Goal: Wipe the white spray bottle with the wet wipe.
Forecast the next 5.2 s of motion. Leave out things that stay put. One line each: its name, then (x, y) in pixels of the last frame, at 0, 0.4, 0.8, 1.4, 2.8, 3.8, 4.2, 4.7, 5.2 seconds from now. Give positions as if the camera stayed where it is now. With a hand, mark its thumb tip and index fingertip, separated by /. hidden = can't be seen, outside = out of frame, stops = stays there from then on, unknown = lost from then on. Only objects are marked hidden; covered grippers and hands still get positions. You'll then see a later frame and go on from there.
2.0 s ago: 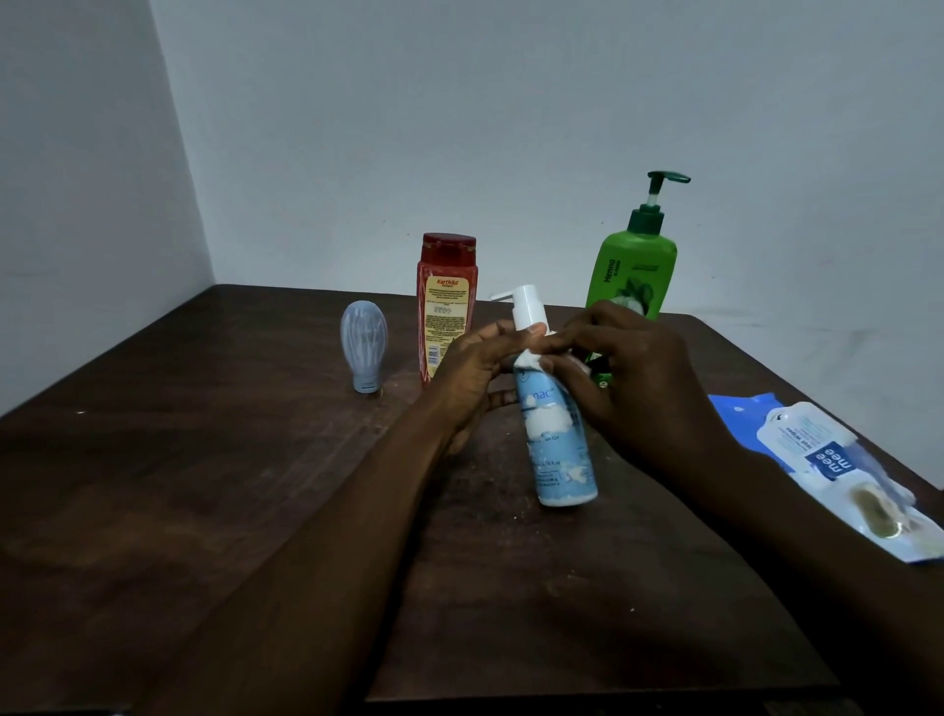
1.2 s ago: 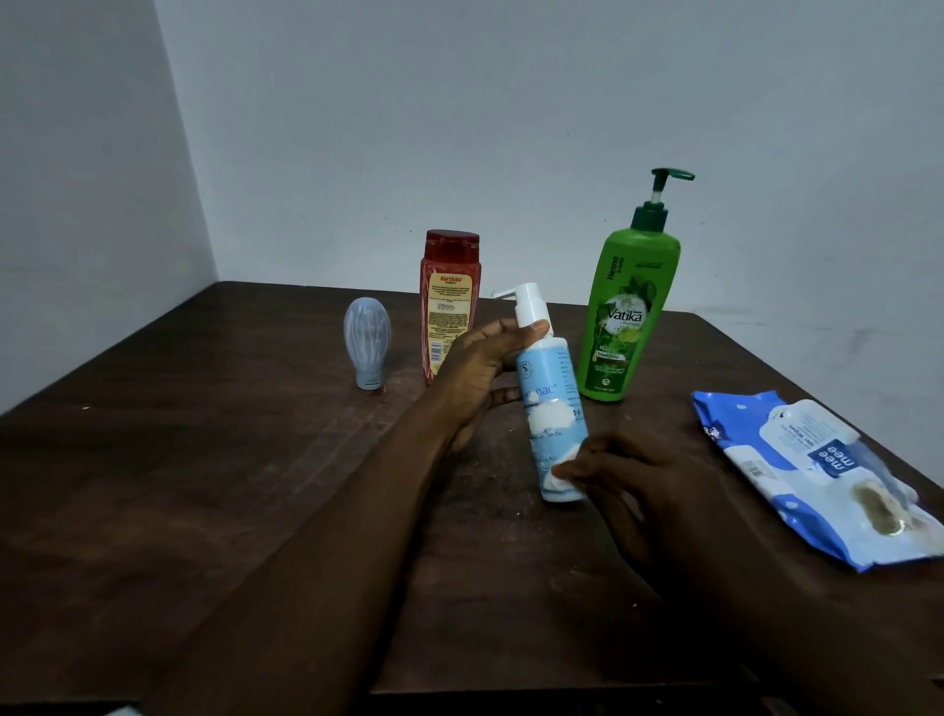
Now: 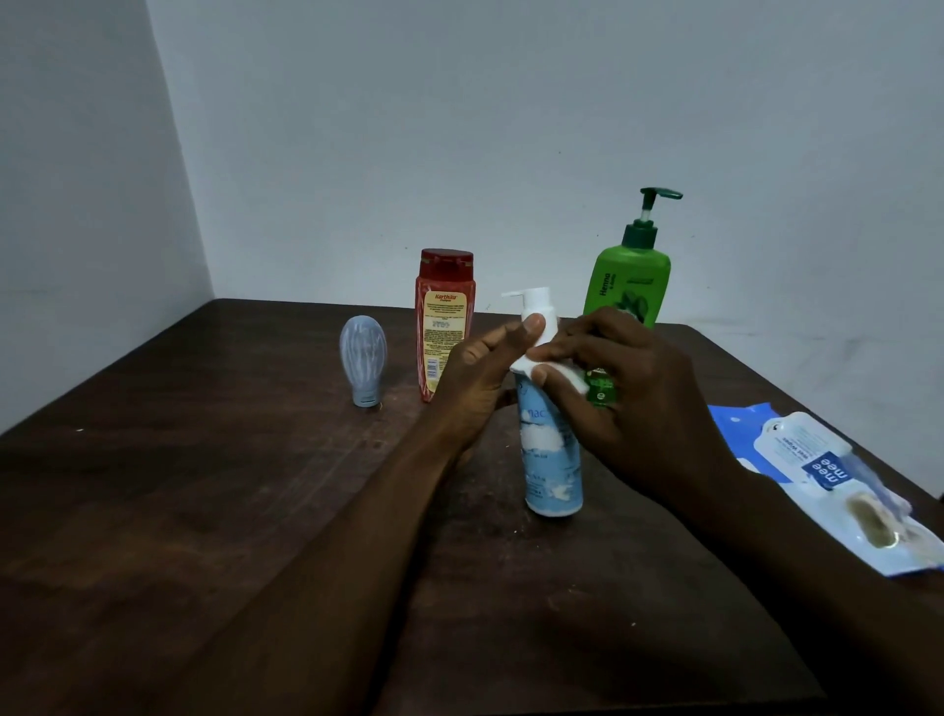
white pump bottle with blue label: (547, 415) (550, 417) (547, 419) (538, 417) (521, 402) (527, 391) (533, 389) (548, 394) (559, 408)
white wet wipe: (546, 368) (573, 365) (571, 366) (582, 381) (573, 381) (582, 381) (582, 361) (588, 346) (576, 302)
left hand: (538, 324)/(559, 331) (545, 333)/(567, 324) (555, 366)/(538, 337) (542, 403)/(540, 342) (528, 401)/(531, 340) (549, 399)/(538, 347) (541, 388)/(553, 345) (540, 372)/(553, 337) (560, 382)/(566, 336)
right hand: (547, 366)/(547, 351) (590, 359)/(583, 349) (586, 363)/(579, 352) (581, 361)/(574, 351) (569, 362)/(578, 330) (578, 361)/(584, 331) (580, 357)/(587, 328) (595, 338)/(609, 309) (589, 304)/(593, 288)

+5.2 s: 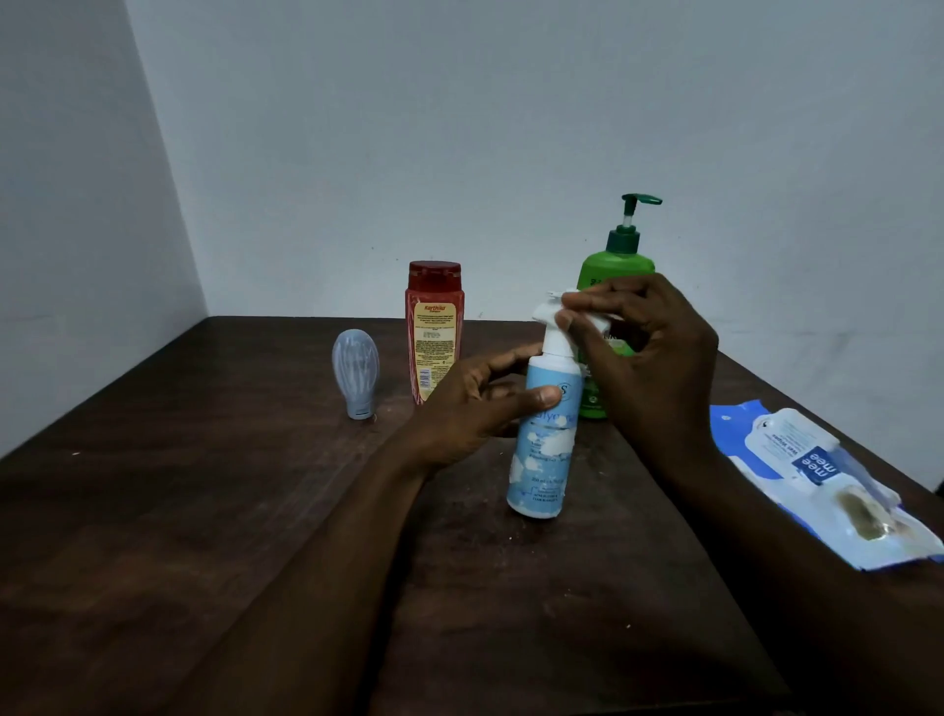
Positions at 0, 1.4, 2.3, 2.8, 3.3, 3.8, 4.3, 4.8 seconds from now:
white pump bottle with blue label: (549, 415) (557, 422) (550, 417) (547, 416) (550, 414) (548, 415) (538, 403) (525, 377)
white wet wipe: (561, 310) (564, 292) (558, 300) (560, 299) (555, 300) (582, 325) (566, 350) (582, 386)
left hand: (548, 389)/(553, 343) (540, 396)/(549, 347) (543, 393)/(540, 352) (546, 400)/(535, 353) (548, 402)/(539, 359) (545, 400)/(538, 358) (526, 370)/(531, 336) (497, 342)/(529, 336)
right hand: (573, 311)/(576, 296) (614, 246)/(553, 314) (577, 296)/(565, 283) (561, 301)/(555, 277) (569, 286)/(557, 274) (601, 317)/(582, 306) (567, 380)/(574, 367) (595, 411)/(605, 386)

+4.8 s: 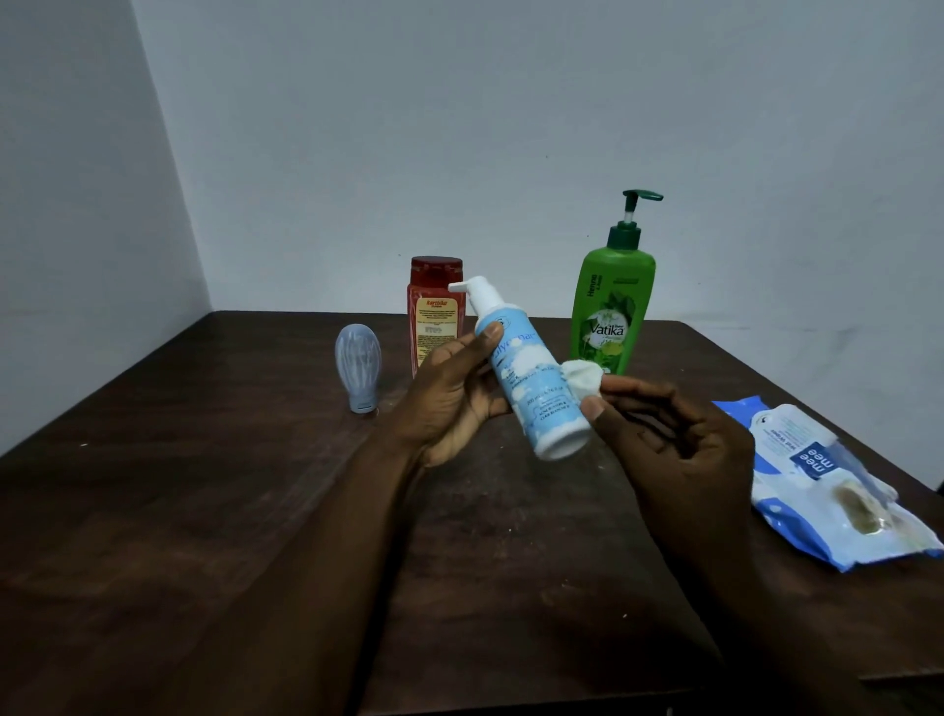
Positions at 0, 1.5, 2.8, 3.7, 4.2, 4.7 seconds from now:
white wet wipe: (581, 379) (573, 355) (603, 428) (569, 411) (568, 411) (559, 410)
left hand: (497, 337)/(529, 331) (492, 334)/(526, 336) (527, 364)/(511, 322) (507, 348)/(510, 331) (504, 363)/(508, 352) (496, 377)/(502, 362)
right hand: (594, 404)/(603, 380) (608, 383)/(601, 352) (594, 378)/(562, 388) (517, 424)/(540, 381) (518, 418)/(543, 377) (508, 404)/(537, 381)

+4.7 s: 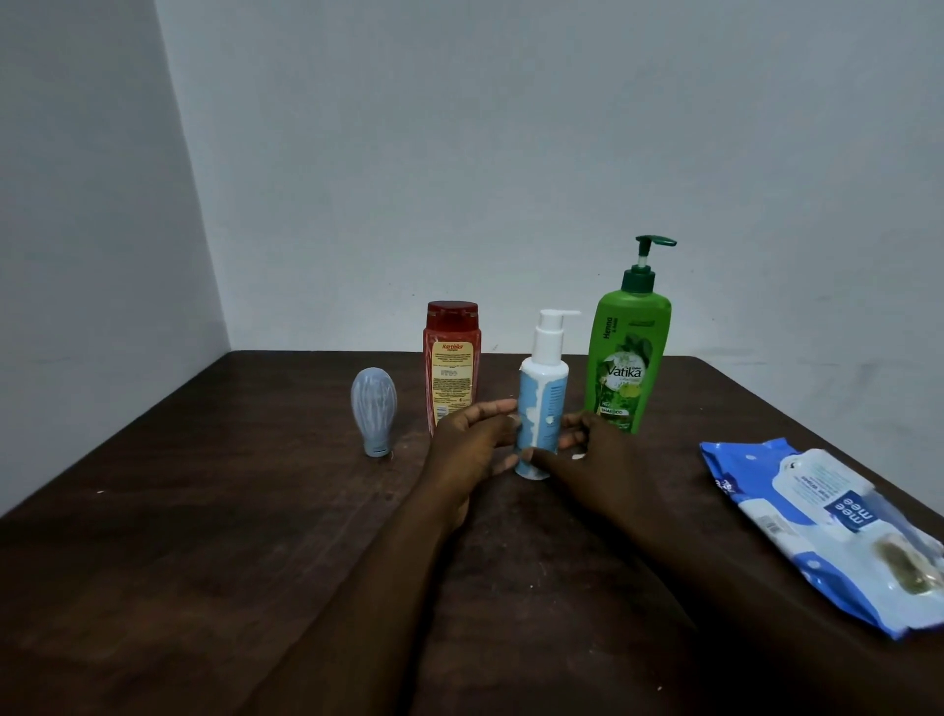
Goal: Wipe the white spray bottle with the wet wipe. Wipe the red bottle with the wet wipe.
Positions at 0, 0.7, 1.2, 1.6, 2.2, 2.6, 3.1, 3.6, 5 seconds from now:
white pump bottle with blue label: (541, 400) (532, 382) stops
white wet wipe: (578, 455) (567, 445) (559, 439) (557, 440) (577, 435) (568, 445) (542, 392) (513, 385) (503, 402)
red bottle with yellow label: (451, 375) (451, 375) (451, 375) (451, 375) (453, 377) (451, 386) (480, 444) (485, 444) (488, 445)
left hand: (513, 421)/(519, 405) (524, 428)/(516, 404) (519, 429)/(511, 408) (469, 378)/(467, 356) (482, 322)/(443, 282) (465, 332)/(456, 313) (473, 359)/(476, 361) (442, 362)/(494, 367) (449, 367)/(487, 354)
right hand: (525, 449)/(554, 425) (524, 425)/(545, 396) (520, 423)/(548, 391) (520, 421)/(546, 392) (538, 427)/(561, 422) (576, 401)/(559, 420) (544, 400)/(558, 360) (513, 389)/(515, 364) (501, 390)/(491, 380)

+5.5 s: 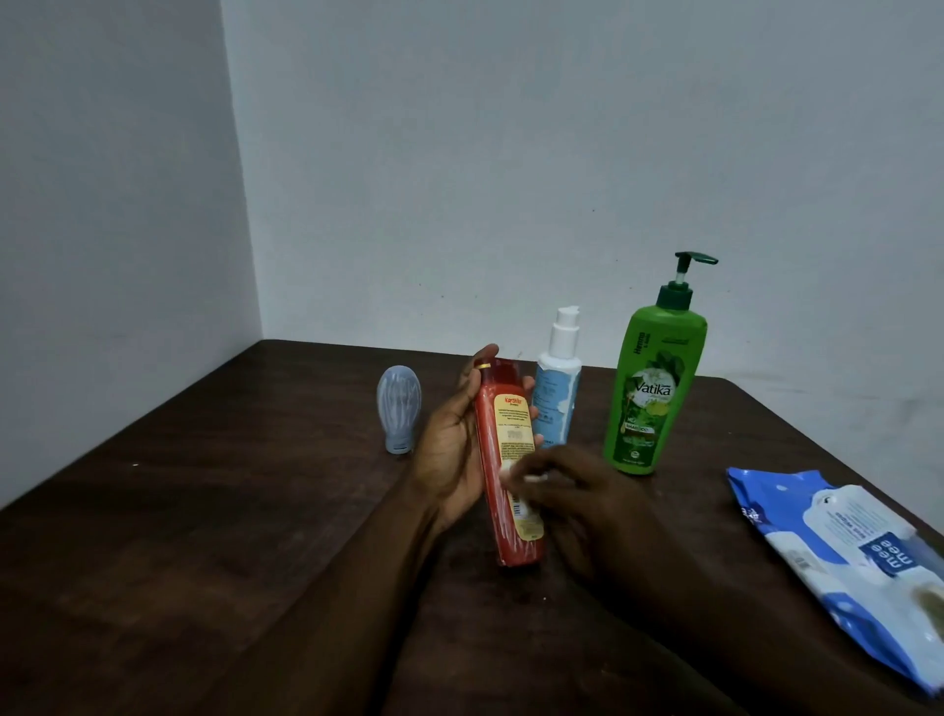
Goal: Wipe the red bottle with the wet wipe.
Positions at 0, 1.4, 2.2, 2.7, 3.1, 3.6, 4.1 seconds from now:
white wet wipe: (513, 478) (532, 547) (534, 391) (544, 517) (540, 473) (535, 422) (545, 552)
red bottle with yellow label: (509, 462) (521, 460) (530, 466) (525, 472) stops
left hand: (481, 377)/(506, 352) (510, 379)/(517, 352) (491, 373)/(509, 343) (492, 381)/(510, 351) unknown
right hand: (543, 499)/(506, 485) (535, 574)/(501, 564) (542, 384)/(528, 367) (551, 522)/(530, 497) unknown

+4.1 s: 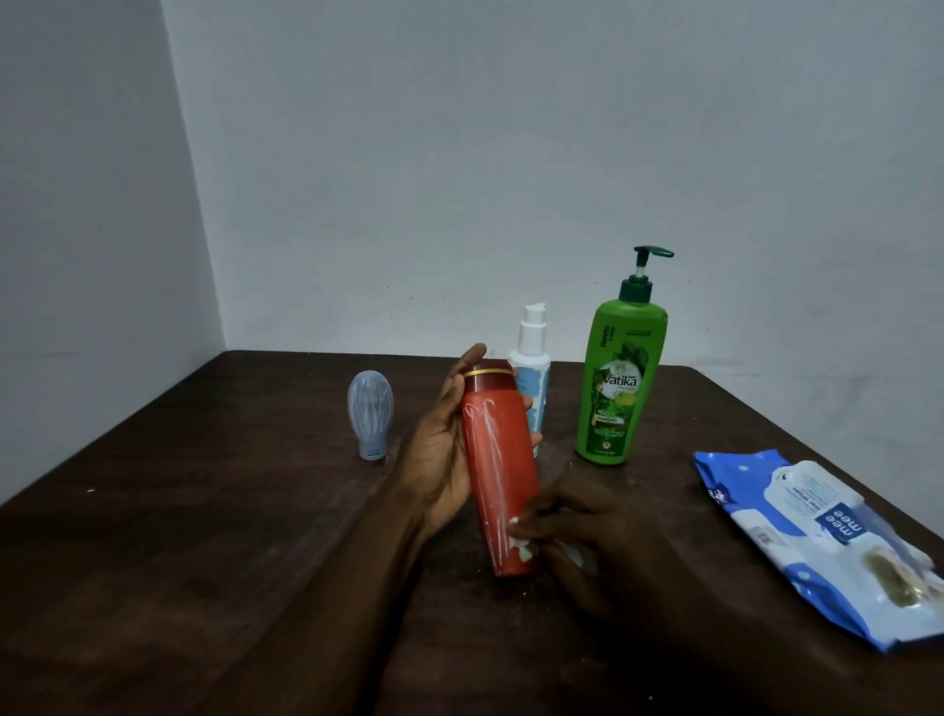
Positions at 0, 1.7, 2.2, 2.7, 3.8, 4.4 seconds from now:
white wet wipe: (524, 543) (474, 407) (492, 464) (511, 527) (559, 547) (521, 407)
red bottle with yellow label: (501, 468) (510, 479) (504, 469) (503, 467) (510, 464) (528, 475)
left hand: (468, 380)/(492, 354) (483, 387)/(493, 349) (483, 379)/(490, 351) (487, 384)/(494, 360) (473, 373)/(492, 368) (492, 386)/(500, 351)
right hand: (535, 550)/(508, 530) (482, 401)/(466, 384) unknown

